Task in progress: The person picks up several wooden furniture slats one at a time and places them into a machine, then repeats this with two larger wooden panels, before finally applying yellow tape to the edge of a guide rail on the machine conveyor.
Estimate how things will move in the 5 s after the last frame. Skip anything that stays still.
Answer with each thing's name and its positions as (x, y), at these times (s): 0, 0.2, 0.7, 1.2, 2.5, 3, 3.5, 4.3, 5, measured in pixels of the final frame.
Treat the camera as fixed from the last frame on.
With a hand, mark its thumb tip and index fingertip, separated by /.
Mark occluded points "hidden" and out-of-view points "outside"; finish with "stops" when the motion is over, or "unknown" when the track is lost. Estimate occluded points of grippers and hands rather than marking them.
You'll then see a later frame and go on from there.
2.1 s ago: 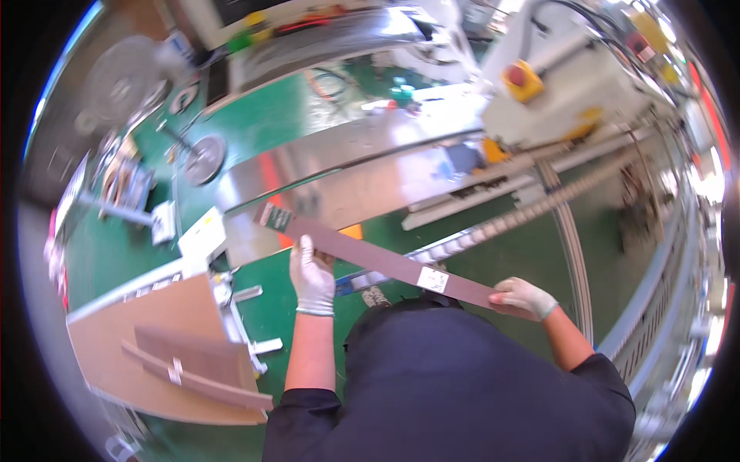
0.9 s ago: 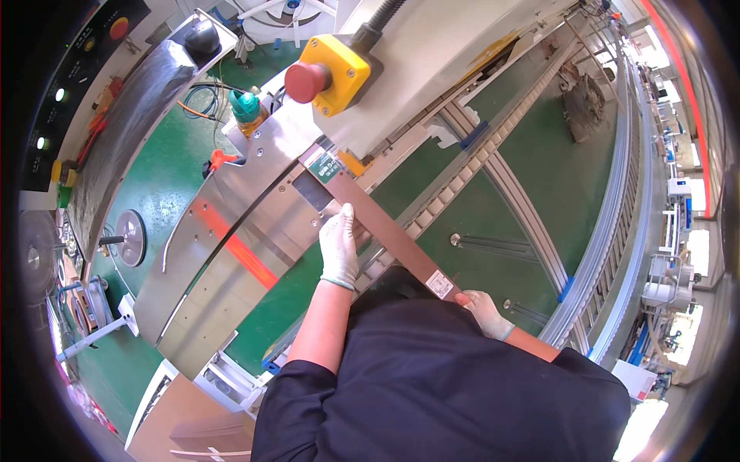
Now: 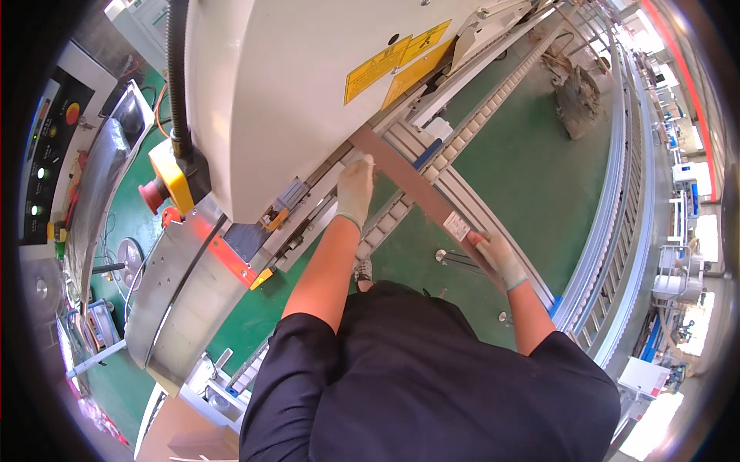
narrow brown slat with green sticker: (430, 201) (467, 216) (425, 327) (425, 327) (425, 327) (425, 327) (425, 327) hidden hidden
narrow brown slat with white label: outside outside outside outside (212, 402) (260, 338) (276, 299) (389, 221) (498, 198)
left hand: (369, 156)/(376, 165) (372, 211)/(368, 209) (229, 380)/(221, 385) (262, 459)/(263, 449) (200, 362)/(203, 350) (267, 289)/(280, 287) (273, 261)/(288, 264) (342, 183)/(355, 189) (282, 285)/(278, 278)
right hand: (472, 240)/(474, 241) (443, 199)/(454, 184) (317, 274)/(328, 265) (277, 311)/(284, 299) (368, 358)/(378, 344) (374, 350)/(379, 353) (385, 331)/(393, 337) (446, 262)/(446, 273) (347, 267)/(341, 251)

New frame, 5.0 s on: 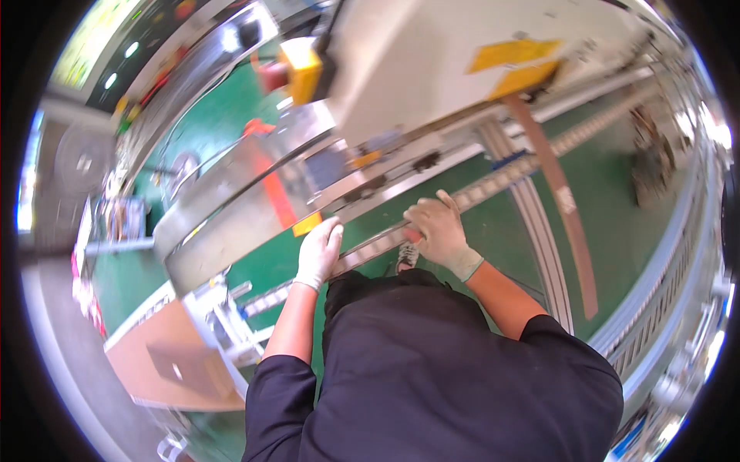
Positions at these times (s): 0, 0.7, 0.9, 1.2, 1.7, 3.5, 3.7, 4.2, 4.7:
brown wooden panel with white label: (191, 366) (189, 367) (188, 367) (187, 368) (211, 386) (224, 271) (245, 263) (258, 224) (302, 188)
left hand: (340, 229)/(337, 221) (228, 396)/(237, 393) (219, 388)/(226, 385) (223, 392)/(232, 391) (234, 395)/(240, 389) (198, 241)/(199, 240) (211, 249)/(208, 234) (220, 298)/(193, 266) (266, 277)/(227, 241)
right hand: (410, 232)/(411, 215) (312, 256)/(326, 250) (291, 266)/(305, 259) (298, 258)/(313, 251) (305, 247)/(322, 241) (309, 250)/(278, 238) (330, 241)/(302, 226) (334, 211)/(328, 212) (410, 182)/(400, 177)

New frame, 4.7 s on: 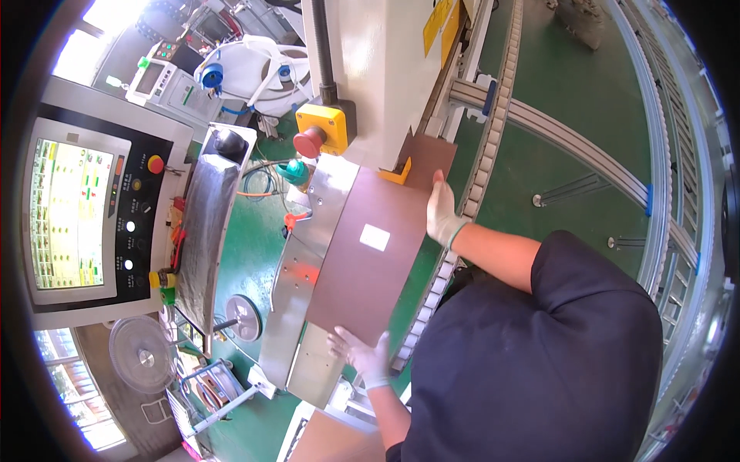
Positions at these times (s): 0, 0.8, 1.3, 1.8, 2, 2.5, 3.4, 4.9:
brown wooden panel with white label: (379, 225) (423, 149) (461, 125) (461, 125) (461, 125) hidden hidden hidden
brown wooden panel with white label: outside outside outside (364, 457) (364, 457) (374, 455) (351, 395) (361, 284)
left hand: (387, 334)/(333, 330) (372, 307)/(344, 292) (376, 327)/(350, 315) outside outside outside/(402, 456) (328, 422)/(336, 423) (361, 376)/(317, 363)
right hand: (440, 173)/(428, 178) (444, 170)/(434, 176) (388, 312)/(392, 307) (396, 334)/(397, 324) (388, 336)/(391, 323) (387, 337)/(391, 324) (370, 372)/(374, 345) (391, 272)/(389, 280)

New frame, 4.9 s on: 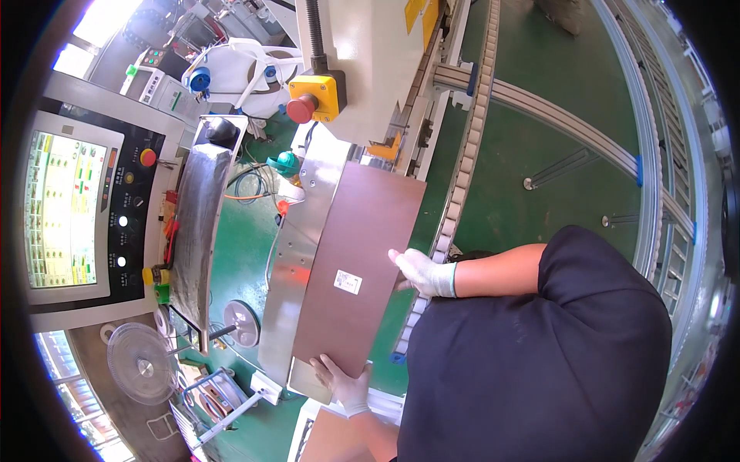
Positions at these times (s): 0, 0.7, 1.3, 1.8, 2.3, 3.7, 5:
brown wooden panel with white label: (358, 263) (377, 197) (410, 136) (438, 71) (446, 44) hidden hidden
brown wooden panel with white label: (369, 455) (369, 455) hidden hidden hidden outside (372, 416)
left hand: (367, 367)/(319, 356) (397, 290)/(345, 278) (347, 294)/(334, 292) (340, 291)/(326, 289) (338, 359)/(326, 359) outside/(422, 453) (335, 425)/(342, 431)
right hand: (388, 253)/(387, 263) (429, 162)/(418, 167) (432, 165)/(425, 163) (420, 143)/(413, 154) (401, 263)/(406, 252) (384, 338)/(388, 328) (405, 388)/(395, 383)

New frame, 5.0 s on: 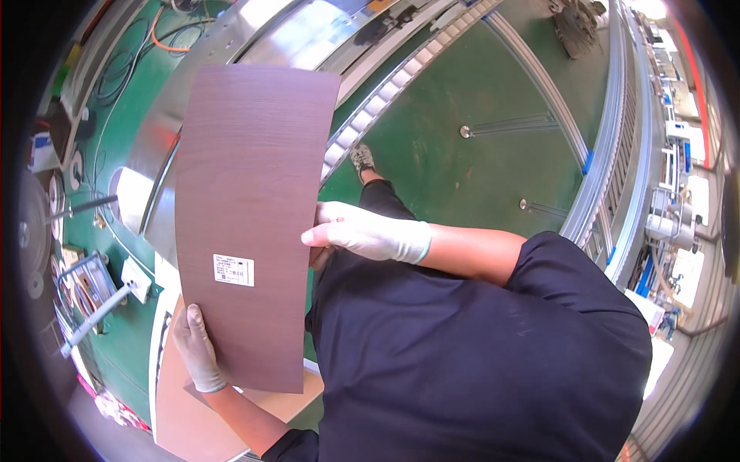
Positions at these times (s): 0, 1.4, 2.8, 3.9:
brown wooden panel with white label: (249, 225) (324, 16) outside outside
brown wooden panel with white label: (199, 395) (199, 395) (199, 395) (243, 380)
left hand: (189, 306)/(199, 321) (222, 197)/(182, 191) (272, 100)/(250, 84) (289, 374)/(300, 379)
right hand: (302, 240)/(285, 239) (321, 84)/(310, 104) (396, 16)/(388, 31) (357, 44)/(345, 44)

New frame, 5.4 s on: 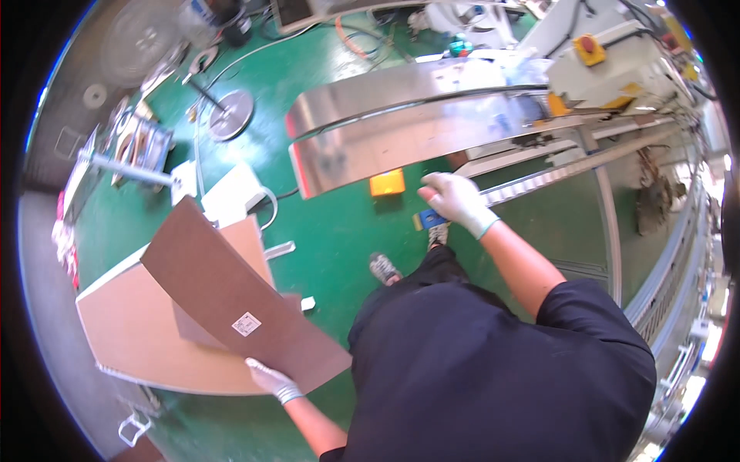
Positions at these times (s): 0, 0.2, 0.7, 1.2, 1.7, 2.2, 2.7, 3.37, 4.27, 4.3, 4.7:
brown wooden panel with white label: (240, 300) (318, 232) (519, 184) (530, 147) (537, 128) (555, 114) (582, 102) (590, 112) (633, 118) stops
left hand: (244, 359)/(254, 347) (262, 298)/(268, 312) (341, 172)/(319, 184) (342, 113)/(334, 127) (328, 184)/(305, 156) (360, 141)/(342, 123) (436, 119)/(418, 102) (437, 116)/(425, 106) (384, 190)/(372, 163) (365, 200)/(352, 174) (339, 199)/(317, 182)
right hand: (424, 191)/(428, 181) (470, 157)/(433, 155) (515, 205)/(496, 201) (515, 173)/(503, 170) (526, 159)/(516, 157) (497, 153)/(479, 156) (546, 142)/(533, 138) (547, 140)/(532, 138) (549, 140)/(536, 136) (546, 140)/(534, 136) (466, 173)/(471, 173)

